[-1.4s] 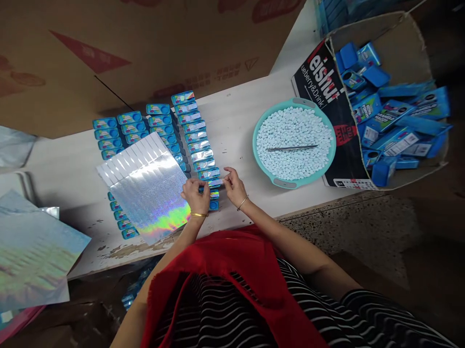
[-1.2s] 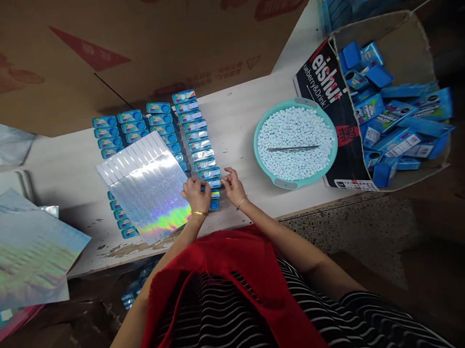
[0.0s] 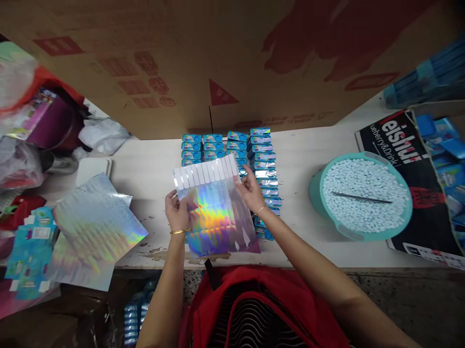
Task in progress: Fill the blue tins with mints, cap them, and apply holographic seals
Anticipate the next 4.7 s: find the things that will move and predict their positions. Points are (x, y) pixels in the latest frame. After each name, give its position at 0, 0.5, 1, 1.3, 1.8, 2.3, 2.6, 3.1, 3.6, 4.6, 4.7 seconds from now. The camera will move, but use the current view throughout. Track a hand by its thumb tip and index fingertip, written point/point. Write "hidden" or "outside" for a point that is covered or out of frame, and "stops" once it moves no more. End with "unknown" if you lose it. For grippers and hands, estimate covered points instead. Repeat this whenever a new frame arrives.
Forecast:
holographic sticker sheet: (214, 206) (206, 223) (196, 224) (188, 221) (200, 211) (202, 204) (196, 198) (210, 198) stops
holographic seal strip: hidden hidden hidden hidden hidden hidden hidden (270, 221) (276, 230) (269, 229) (269, 229)
left hand: (185, 198)/(177, 192) (186, 198)/(183, 197) (170, 190)/(165, 194) (159, 184)/(150, 184) (201, 179)/(199, 176) (215, 171)/(218, 171) (226, 191)/(226, 193) (263, 217)/(254, 219) (268, 226)/(265, 228) (265, 241)/(271, 231) (263, 240)/(271, 229)
right hand: (239, 183)/(243, 166) (204, 204)/(205, 169) (177, 208)/(187, 206) (207, 195)/(221, 194) (215, 172)/(221, 177) (218, 165)/(222, 174) (219, 162)/(222, 172) (284, 223)/(274, 228) (289, 235)/(287, 241) (276, 245)/(269, 230) unknown

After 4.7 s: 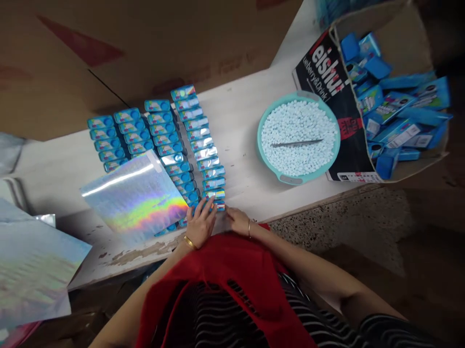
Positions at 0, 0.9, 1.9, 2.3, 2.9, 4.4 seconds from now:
holographic sticker sheet: (136, 196) (136, 196) (136, 196) (136, 196) (140, 201) (151, 195)
row of blue tins: (201, 146) (201, 156) (242, 150) (242, 144) stops
left hand: (213, 219)/(219, 206) (216, 196)/(220, 179) (240, 188)/(238, 163) (135, 165)/(133, 169) (135, 162)/(134, 163) (124, 113)/(123, 121)

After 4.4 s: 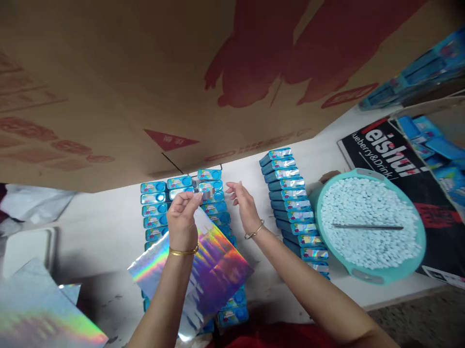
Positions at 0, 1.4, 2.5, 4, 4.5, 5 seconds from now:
holographic sticker sheet: (198, 271) (198, 271) (190, 264) (187, 257) (192, 268) (191, 274)
holographic seal strip: (214, 192) (213, 173) stops
left hand: (201, 194)/(195, 198) (200, 184)/(206, 175) (200, 251)/(200, 251) (207, 197)/(213, 184) (176, 220)/(176, 215) (184, 227)/(188, 223)
right hand: (235, 185)/(225, 190) (231, 187)/(223, 176) (198, 210)/(198, 213) (231, 194)/(222, 183) (201, 217)/(192, 211) (193, 221)/(188, 212)

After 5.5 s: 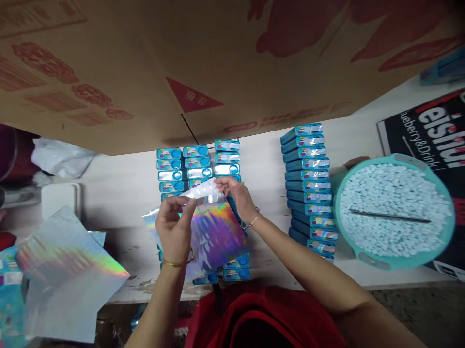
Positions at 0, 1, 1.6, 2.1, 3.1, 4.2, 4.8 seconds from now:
holographic sticker sheet: (203, 227) (196, 224) (202, 228) (197, 235) (192, 230) (195, 239) (196, 240)
holographic seal strip: (198, 201) (229, 167) stops
left hand: (195, 202)/(188, 206) (223, 168)/(220, 163) (190, 185)/(192, 177) (189, 204)/(192, 202) (227, 178)/(225, 181) (178, 202)/(180, 199) unknown

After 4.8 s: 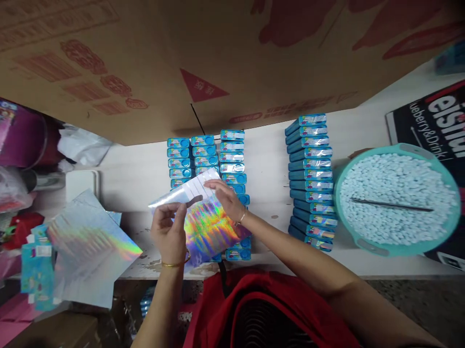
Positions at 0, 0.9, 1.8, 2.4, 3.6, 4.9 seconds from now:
holographic sticker sheet: (201, 217) (197, 208) (197, 208) (199, 221) stops
right hand: (211, 190)/(202, 188) (254, 174)/(253, 182) (255, 189)/(248, 174) (199, 200)/(188, 193) (199, 200)/(189, 192) (250, 188)/(251, 196)

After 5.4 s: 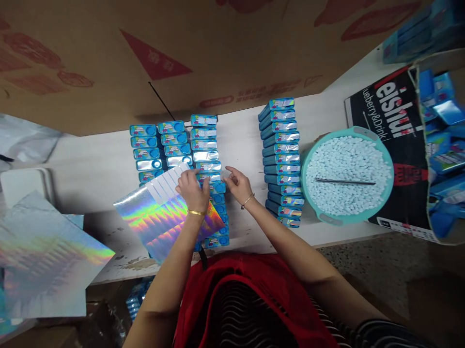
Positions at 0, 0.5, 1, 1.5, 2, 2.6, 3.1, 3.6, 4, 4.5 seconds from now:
holographic sticker sheet: (167, 213) (167, 213) (166, 224) (169, 224) (164, 217) (164, 217) (164, 217) (169, 223) (172, 221) (160, 230)
holographic seal strip: hidden hidden hidden hidden (197, 210) (221, 188) (216, 188) (214, 193) stops
left hand: (206, 178)/(202, 173) (166, 192)/(165, 179) (143, 196)/(146, 192) (150, 218)/(151, 217) (187, 209)/(183, 211) (212, 188)/(211, 191) (210, 201)/(215, 189) (131, 203)/(130, 195) (138, 207)/(142, 202) (134, 248)/(131, 250)
right hand: (226, 177)/(222, 173) (219, 182)/(210, 170) (163, 198)/(156, 191) (162, 197)/(155, 190) (205, 209)/(209, 212) (230, 185)/(230, 190) (233, 198)/(224, 186) (160, 206)/(152, 197) (155, 206)/(147, 197) (164, 205)/(160, 211)

